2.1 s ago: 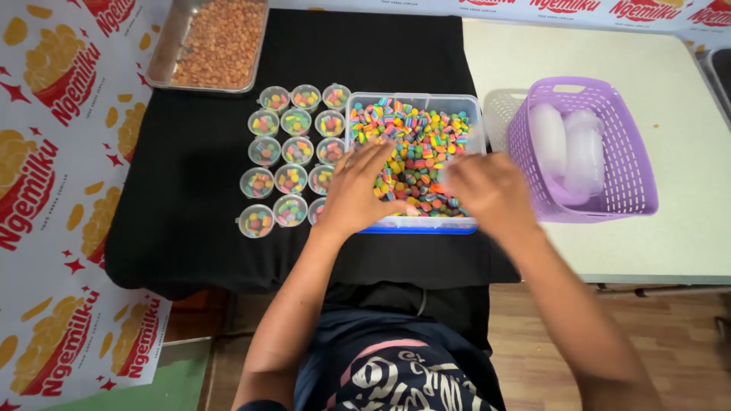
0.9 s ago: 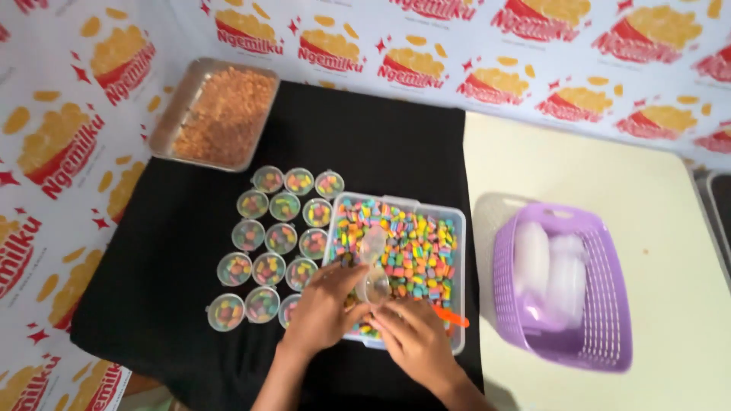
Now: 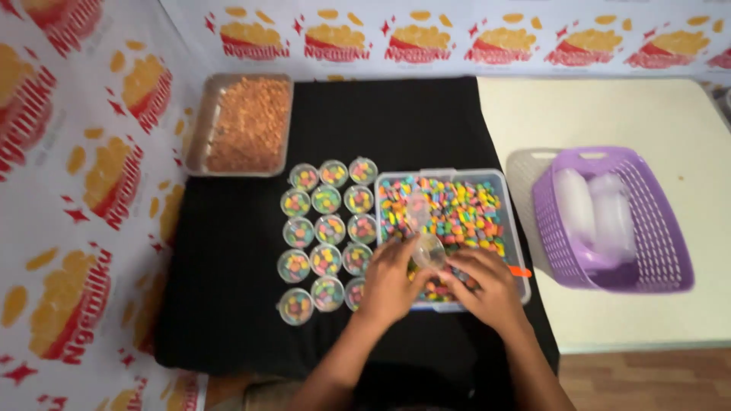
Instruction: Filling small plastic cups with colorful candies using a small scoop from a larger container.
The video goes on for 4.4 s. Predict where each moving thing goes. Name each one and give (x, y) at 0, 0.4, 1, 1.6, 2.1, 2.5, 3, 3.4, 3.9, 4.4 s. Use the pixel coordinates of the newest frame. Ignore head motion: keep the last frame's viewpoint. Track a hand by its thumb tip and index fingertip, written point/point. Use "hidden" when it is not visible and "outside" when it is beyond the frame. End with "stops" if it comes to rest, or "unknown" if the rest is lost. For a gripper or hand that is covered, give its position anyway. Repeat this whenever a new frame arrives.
small clear plastic cup with hinged lid: (428, 251) (400, 212) (413, 209) (408, 205) (401, 199) (389, 194) (394, 199) (401, 202) stops
small orange plastic scoop: (514, 271) (514, 271) (514, 271) (476, 246) (472, 231) (443, 227) (440, 232) (434, 230) (437, 239) (445, 245)
left hand: (434, 273)/(419, 233) (405, 236)/(393, 196) (409, 234)/(410, 191) (413, 231)/(402, 190) (410, 226)/(392, 177) (409, 217)/(384, 180) (417, 222)/(394, 184) stops
right hand: (444, 273)/(447, 259) (416, 237)/(419, 228) (422, 230)/(419, 218) (463, 235)/(469, 222) (486, 228)/(485, 222) (452, 227)/(442, 214) (442, 226)/(435, 212) (440, 228)/(430, 213) (444, 231)/(434, 216) (458, 228)/(450, 215)

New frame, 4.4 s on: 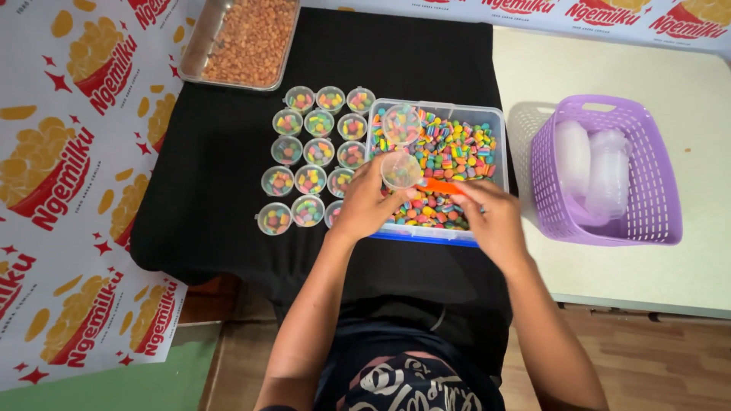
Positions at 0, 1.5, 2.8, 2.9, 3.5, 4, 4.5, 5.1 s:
small orange plastic scoop: (443, 186) (411, 162) (452, 170) (449, 182) (431, 201) (409, 209) (431, 204) (454, 195)
right hand: (459, 197)/(451, 183) (433, 150)/(424, 153) (468, 180)/(465, 171) (460, 192)/(457, 183) (441, 210)/(441, 195) (420, 220)/(404, 208) (435, 212)/(431, 195) (464, 206)/(462, 189)

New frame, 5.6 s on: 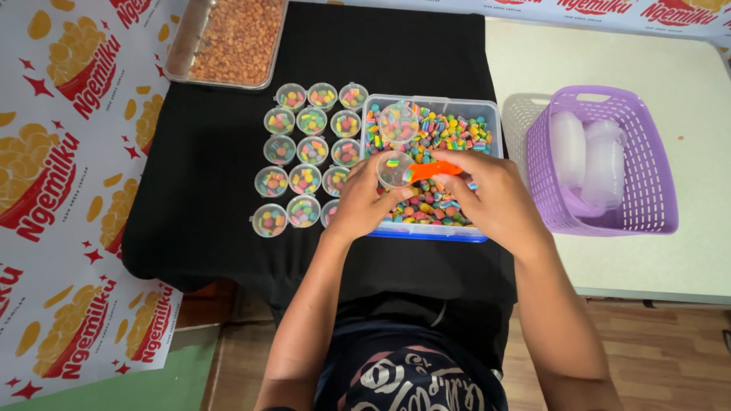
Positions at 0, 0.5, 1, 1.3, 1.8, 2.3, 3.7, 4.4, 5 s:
small orange plastic scoop: (434, 170) (423, 169) (415, 170) (418, 167) (414, 174) (416, 171) (453, 178) (414, 197) (425, 194)
right hand: (440, 173)/(431, 153) (429, 172)/(419, 150) (424, 173)/(412, 151) (425, 173)/(416, 151) (423, 183)/(412, 163) (426, 183)/(414, 161) (462, 187)/(459, 168) (426, 212)/(407, 199) (436, 203)/(420, 192)

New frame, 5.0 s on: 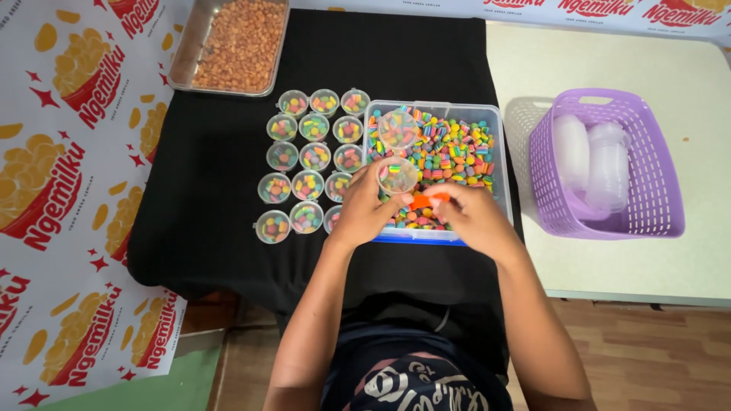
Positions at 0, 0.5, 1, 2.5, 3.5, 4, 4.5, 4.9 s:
small orange plastic scoop: (427, 200) (432, 198) (423, 200) (423, 171) (406, 187) (455, 171) (449, 189) (454, 189)
right hand: (439, 208)/(423, 198) (445, 196)/(437, 188) (434, 195)/(425, 187) (436, 172)/(427, 159) (438, 182)/(418, 186) (474, 180)/(469, 166) (464, 194)/(459, 180) (468, 192)/(464, 180)

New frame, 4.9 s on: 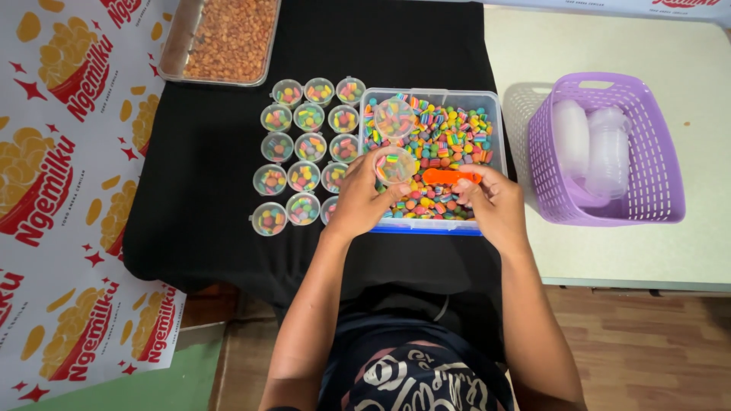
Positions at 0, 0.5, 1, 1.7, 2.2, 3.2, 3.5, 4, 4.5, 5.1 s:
small orange plastic scoop: (451, 177) (458, 173) (436, 180) (427, 169) (425, 176) (455, 162) (447, 147) (424, 145) (419, 148) (422, 155)
right hand: (465, 180)/(460, 168) (471, 176)/(469, 166) (448, 186)/(445, 173) (436, 163)/(428, 157) (434, 170)/(423, 166) (480, 153)/(471, 147) (470, 135)/(458, 129) (445, 130)/(434, 128) (441, 134)/(429, 135) (443, 143)/(430, 145)

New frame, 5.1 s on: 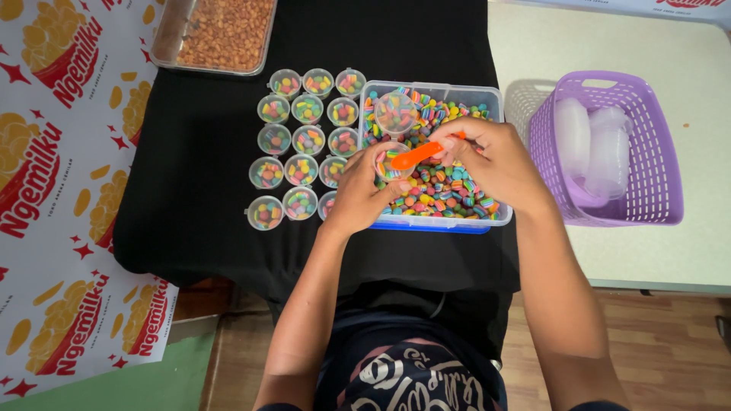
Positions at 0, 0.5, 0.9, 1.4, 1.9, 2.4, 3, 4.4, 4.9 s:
small orange plastic scoop: (424, 151) (447, 135) (453, 159) (446, 176) (442, 178) (432, 184) (434, 183) (415, 155) (409, 154)
right hand: (446, 139)/(432, 141) (475, 128)/(462, 119) (477, 156)/(469, 148) (469, 162)/(460, 157) (462, 169)/(453, 166) (452, 175)/(442, 175) (456, 172)/(445, 168) (433, 147)/(425, 135) (417, 145)/(414, 136)

